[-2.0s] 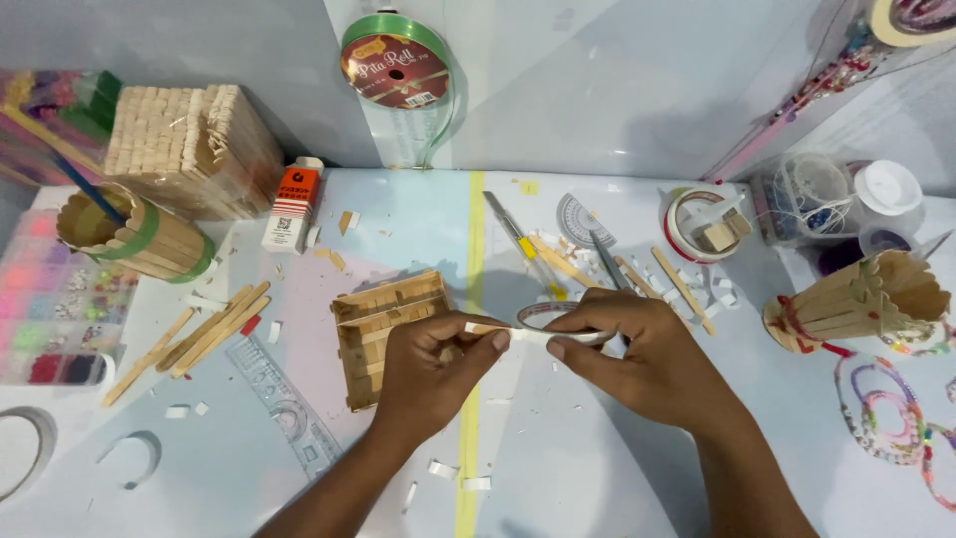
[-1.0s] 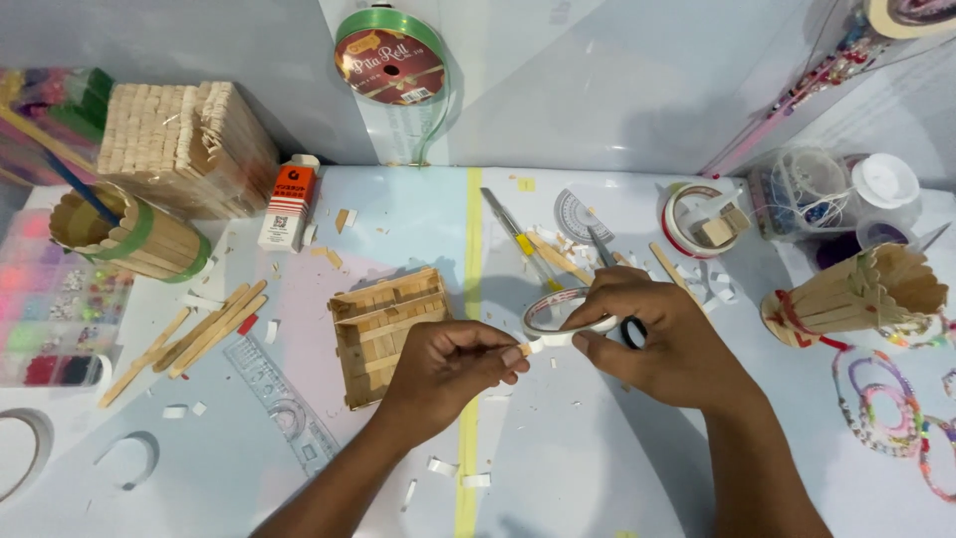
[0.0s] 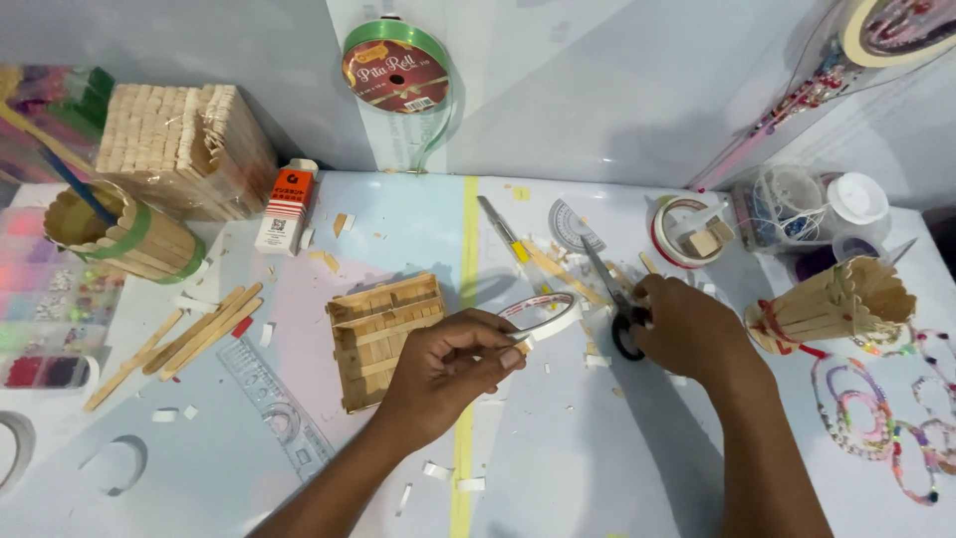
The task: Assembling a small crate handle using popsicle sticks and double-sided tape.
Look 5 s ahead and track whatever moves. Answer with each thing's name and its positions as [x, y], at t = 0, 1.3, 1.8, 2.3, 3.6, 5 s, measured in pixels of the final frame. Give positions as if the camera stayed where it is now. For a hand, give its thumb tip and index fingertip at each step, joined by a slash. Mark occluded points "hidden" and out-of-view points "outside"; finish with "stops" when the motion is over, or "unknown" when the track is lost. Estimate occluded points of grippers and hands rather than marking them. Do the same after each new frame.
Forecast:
short popsicle stick piece: [520, 345] [503, 331] [511, 340] [518, 345] stops
black-handled scissors: [617, 296] [590, 439] [571, 423] [554, 400] [549, 397] [614, 386]
left hand: [514, 359]/[520, 358] [500, 336]/[505, 335] [507, 345]/[512, 347] [513, 353]/[516, 354] stops
right hand: [640, 331]/[642, 301] [621, 491]/[588, 450] [590, 464]/[566, 424] [561, 439]/[543, 402] [547, 441]/[540, 401] [646, 431]/[586, 395]

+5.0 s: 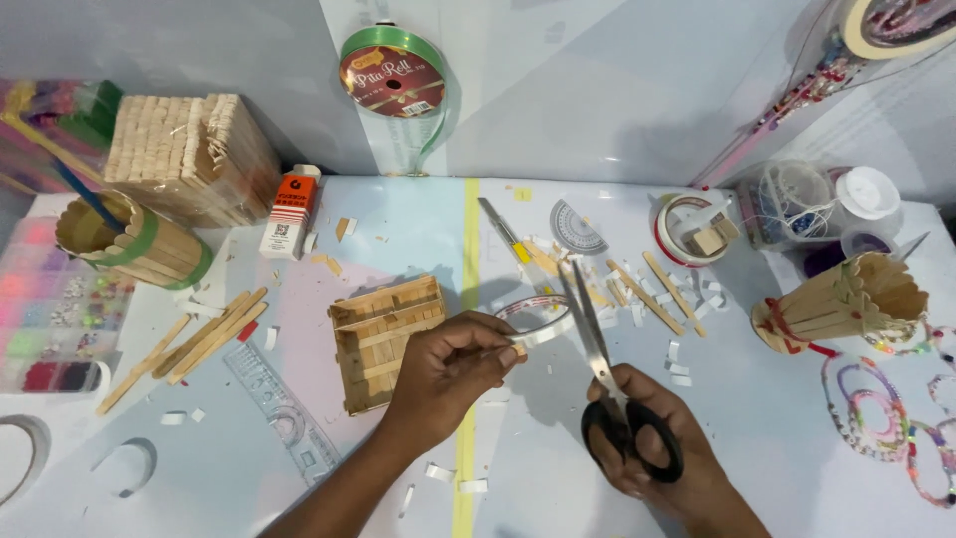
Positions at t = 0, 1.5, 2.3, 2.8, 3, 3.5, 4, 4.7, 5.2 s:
white double-sided tape roll: [535, 320] [551, 382] stops
short popsicle stick piece: [517, 350] [533, 370] [524, 358] [523, 365] [522, 363] [522, 362] [526, 360] [527, 356] [504, 335]
black-handled scissors: [608, 386] [586, 325] stops
left hand: [512, 357]/[514, 355] [533, 379]/[538, 375] [522, 359]/[519, 363] [528, 370]/[523, 372] [525, 367]/[521, 371] [526, 365]/[517, 368] [528, 362]/[521, 365] [526, 361]/[524, 365] [503, 345]/[508, 339]
right hand: [646, 432]/[587, 396] [544, 374]/[534, 378] [540, 363]/[541, 374] [534, 374]/[542, 392] [532, 372]/[540, 391] [534, 373]/[539, 390] [534, 374]/[536, 387] [534, 371]/[533, 384] [568, 368]/[567, 348]

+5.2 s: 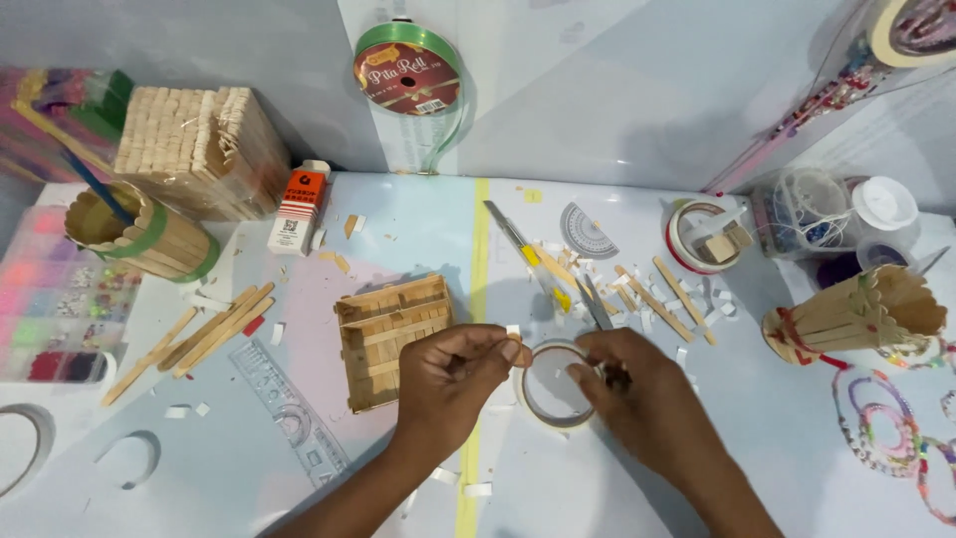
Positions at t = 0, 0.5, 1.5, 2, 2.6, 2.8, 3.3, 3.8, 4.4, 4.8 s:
black-handled scissors: [605, 324] [608, 347] [472, 382] [471, 376] [478, 374] [472, 371] [477, 372] [485, 377] [490, 380] [494, 381]
right hand: [576, 372]/[576, 352] [618, 393]/[623, 362] [550, 440]/[536, 382] [541, 437]/[532, 379] [536, 432]/[529, 381] [536, 432]/[528, 381] [540, 434]/[530, 380] [547, 438]/[535, 382] [556, 440]/[540, 384] [562, 441]/[545, 384]

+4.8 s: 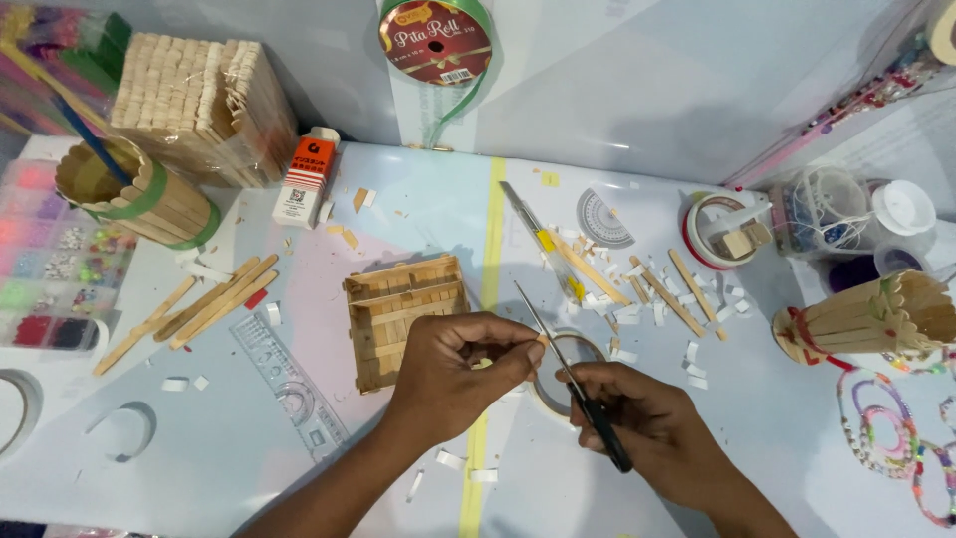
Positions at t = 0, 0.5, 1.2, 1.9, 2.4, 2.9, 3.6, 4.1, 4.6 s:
short popsicle stick piece: [541, 341] [542, 351] [545, 340] [537, 342] [536, 341] [535, 341] [535, 346] [531, 354] [530, 360]
right hand: [578, 433]/[562, 374] [597, 446]/[578, 384] [585, 435]/[570, 376] [574, 436]/[553, 381] [573, 437]/[551, 381] [575, 436]/[557, 380] [584, 443]/[566, 383] [603, 441]/[579, 387] [602, 442]/[577, 393]

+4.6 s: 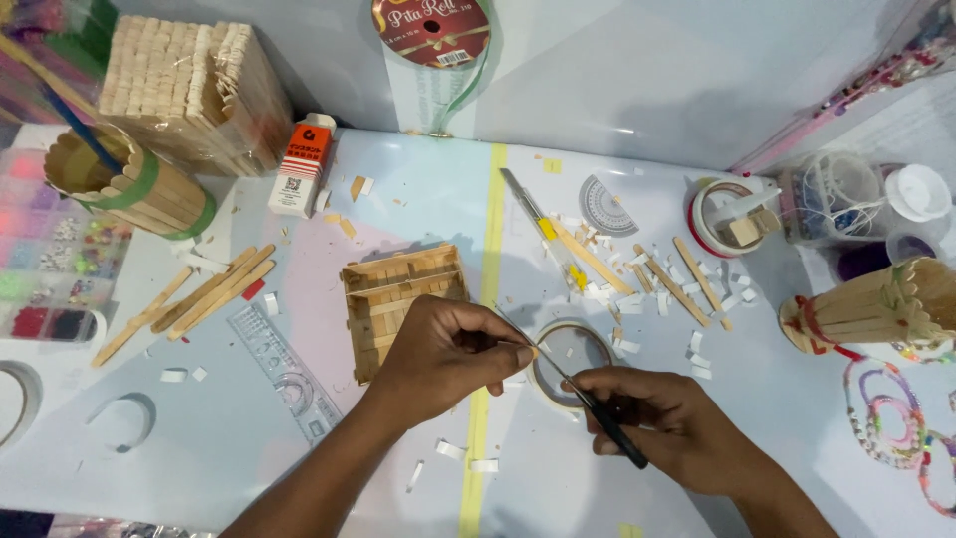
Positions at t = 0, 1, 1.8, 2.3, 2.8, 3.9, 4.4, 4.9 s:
short popsicle stick piece: [530, 351] hidden hidden [549, 362] stops
black-handled scissors: [574, 387] [600, 316] [652, 288] [607, 317] [572, 332] [611, 354] [575, 315] [575, 315]
left hand: [533, 355]/[534, 352] [519, 318]/[529, 295] [526, 368]/[516, 392] [560, 337]/[547, 300] [536, 326]/[538, 327] [519, 314]/[523, 281] [554, 351]/[555, 314] [550, 352]/[552, 308]
right hand: [603, 434]/[578, 385] [605, 351]/[619, 295] [640, 341]/[680, 264] [599, 353]/[627, 301] [580, 366]/[597, 308] [635, 382]/[618, 365] [558, 362]/[550, 356] [569, 335]/[564, 339]

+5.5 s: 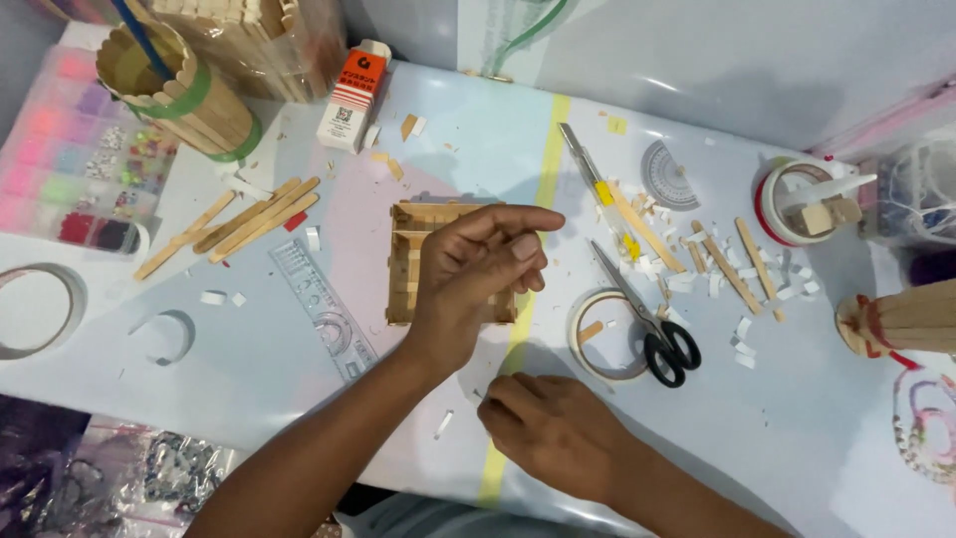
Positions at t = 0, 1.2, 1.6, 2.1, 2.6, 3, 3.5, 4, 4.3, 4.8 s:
short popsicle stick piece: [590, 332] hidden [614, 322] [603, 312] [609, 315] [595, 274] [576, 263] [573, 262] [582, 270] [588, 288]
yellow utility knife: [603, 193] [603, 193] [603, 193] [603, 193] [603, 193] [603, 193] [605, 190] [641, 211] [637, 258] [638, 276]
left hand: [532, 242]/[557, 225] [520, 240]/[540, 213] [617, 314]/[616, 285] [605, 297]/[598, 319] [609, 301]/[593, 318] [587, 278]/[591, 273] [564, 261]/[570, 254] [568, 260]/[567, 251] [579, 268]/[577, 262] [586, 279]/[579, 292]
right hand: [497, 405]/[504, 421] [603, 343]/[602, 339] [613, 326]/[616, 313] [600, 319]/[598, 325] [604, 322]/[614, 342] [612, 292]/[601, 300] [610, 207]/[617, 193] [646, 244]/[647, 232] [590, 290]/[586, 277] [590, 298]/[595, 313]

